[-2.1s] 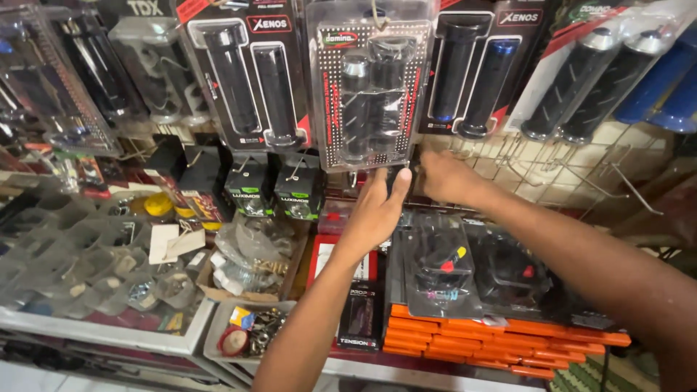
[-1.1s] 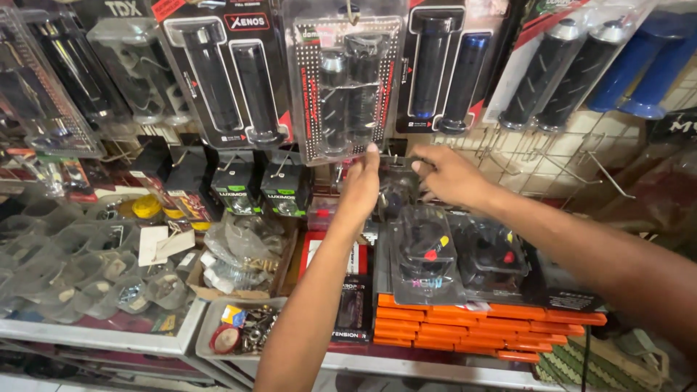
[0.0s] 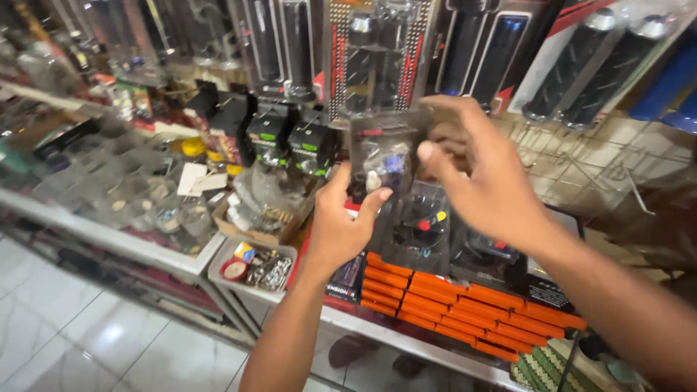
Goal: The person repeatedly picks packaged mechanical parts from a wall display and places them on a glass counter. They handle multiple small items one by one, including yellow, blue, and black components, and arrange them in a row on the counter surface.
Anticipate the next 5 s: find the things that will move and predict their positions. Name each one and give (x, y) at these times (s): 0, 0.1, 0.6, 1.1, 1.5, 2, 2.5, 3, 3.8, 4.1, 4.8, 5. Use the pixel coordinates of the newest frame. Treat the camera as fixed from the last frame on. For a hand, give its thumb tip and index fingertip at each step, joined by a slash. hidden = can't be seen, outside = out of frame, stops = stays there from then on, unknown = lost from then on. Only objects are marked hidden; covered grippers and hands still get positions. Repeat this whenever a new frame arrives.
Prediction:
grey blister pack with blue and silver part: (387, 163) (384, 200) outside outside hidden hidden hidden hidden hidden hidden hidden hidden
left hand: (387, 192)/(375, 171) (380, 223)/(372, 193) outside/(334, 367) outside unknown
right hand: (422, 156)/(423, 120) (413, 236)/(421, 167) outside/(358, 337) outside outside unknown

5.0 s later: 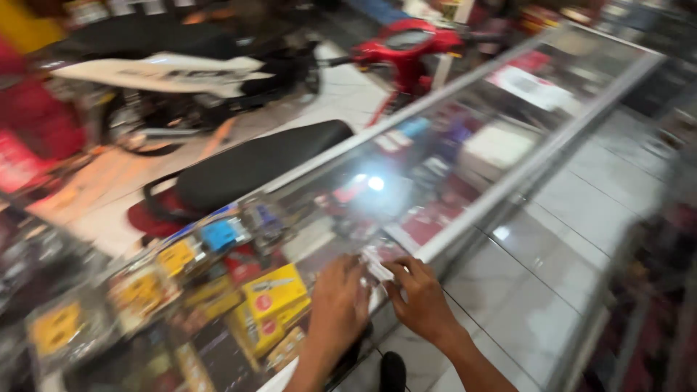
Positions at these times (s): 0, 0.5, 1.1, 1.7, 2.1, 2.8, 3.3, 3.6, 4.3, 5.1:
left hand: (368, 287)/(365, 262) outside outside unknown
right hand: (385, 283)/(383, 263) outside outside unknown

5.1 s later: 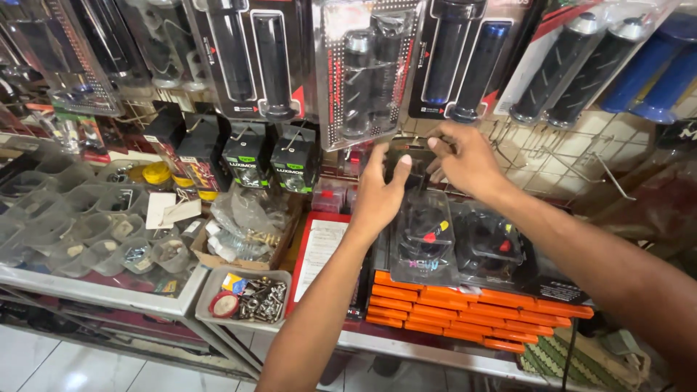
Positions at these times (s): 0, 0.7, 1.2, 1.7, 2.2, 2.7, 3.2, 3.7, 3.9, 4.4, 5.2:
dark blister pack with blue part: (412, 166) (410, 167) (416, 158) (379, 256) outside outside hidden hidden hidden hidden hidden
left hand: (406, 158)/(396, 144) (416, 141)/(420, 144) (387, 170)/(391, 155) (349, 281)/(358, 276) outside outside unknown
right hand: (428, 142)/(424, 141) (429, 144)/(424, 143) (448, 125)/(438, 124) (416, 218)/(393, 202) (303, 369)/(275, 344) outside outside unknown

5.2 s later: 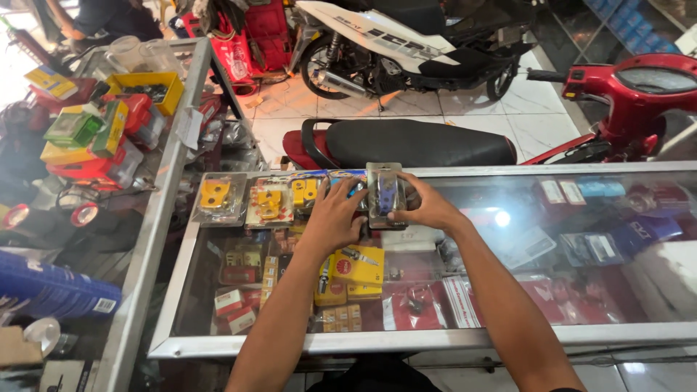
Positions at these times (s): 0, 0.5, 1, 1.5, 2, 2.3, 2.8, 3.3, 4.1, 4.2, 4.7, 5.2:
left hand: (363, 220)/(365, 191) (388, 270)/(404, 241) outside outside unknown
right hand: (390, 221)/(395, 173) (438, 263)/(453, 227) outside outside unknown

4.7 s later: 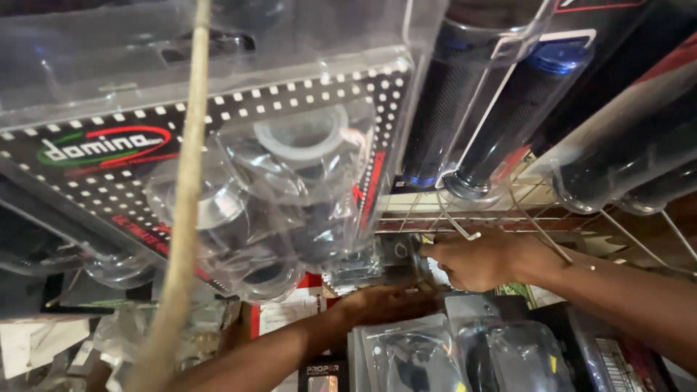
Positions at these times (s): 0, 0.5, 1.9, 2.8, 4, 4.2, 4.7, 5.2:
metal wire display hook: hidden (421, 276) (428, 265) (423, 320) (385, 254) (386, 261) (392, 267) (410, 298)
left hand: (403, 314)/(433, 306) (395, 297)/(429, 300) (399, 282)/(403, 269) (380, 255)/(386, 246) (374, 224)/(370, 198) (369, 237)/(375, 211) (370, 245)/(379, 203) (358, 287)/(368, 259)
right hand: (459, 274)/(428, 252) (454, 268)/(429, 246) (454, 269)/(439, 245) (469, 344)/(468, 331) (407, 270)/(393, 258) (412, 283)/(390, 269) (425, 286)/(396, 267) (486, 331)/(443, 281)

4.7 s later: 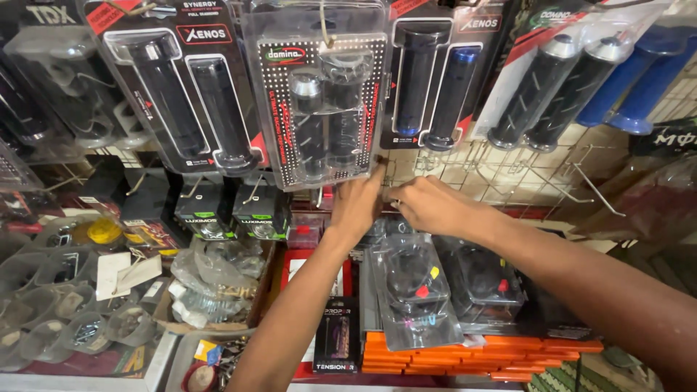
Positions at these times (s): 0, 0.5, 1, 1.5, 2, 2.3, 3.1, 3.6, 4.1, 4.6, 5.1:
red blister pack with red part: (323, 197) (323, 197) (323, 197) (332, 194) (320, 194) (321, 208) (307, 236) (287, 291) (274, 362) outside hidden
left hand: (374, 196)/(381, 165) (365, 214)/(371, 189) (307, 184)/(300, 166) (317, 167)/(314, 149) (312, 182)/(308, 166) (311, 198)/(307, 180) (302, 223)/(305, 213) (252, 292)/(250, 297) (257, 391)/(267, 378) outside unknown
right hand: (408, 206)/(390, 198) (436, 207)/(413, 183) (372, 221)/(367, 212) (347, 184)/(342, 175) (340, 185)/(332, 184) (337, 201)/(332, 202) (324, 222)/(332, 230) (316, 335)/(321, 293) (310, 377)/(300, 336) outside unknown

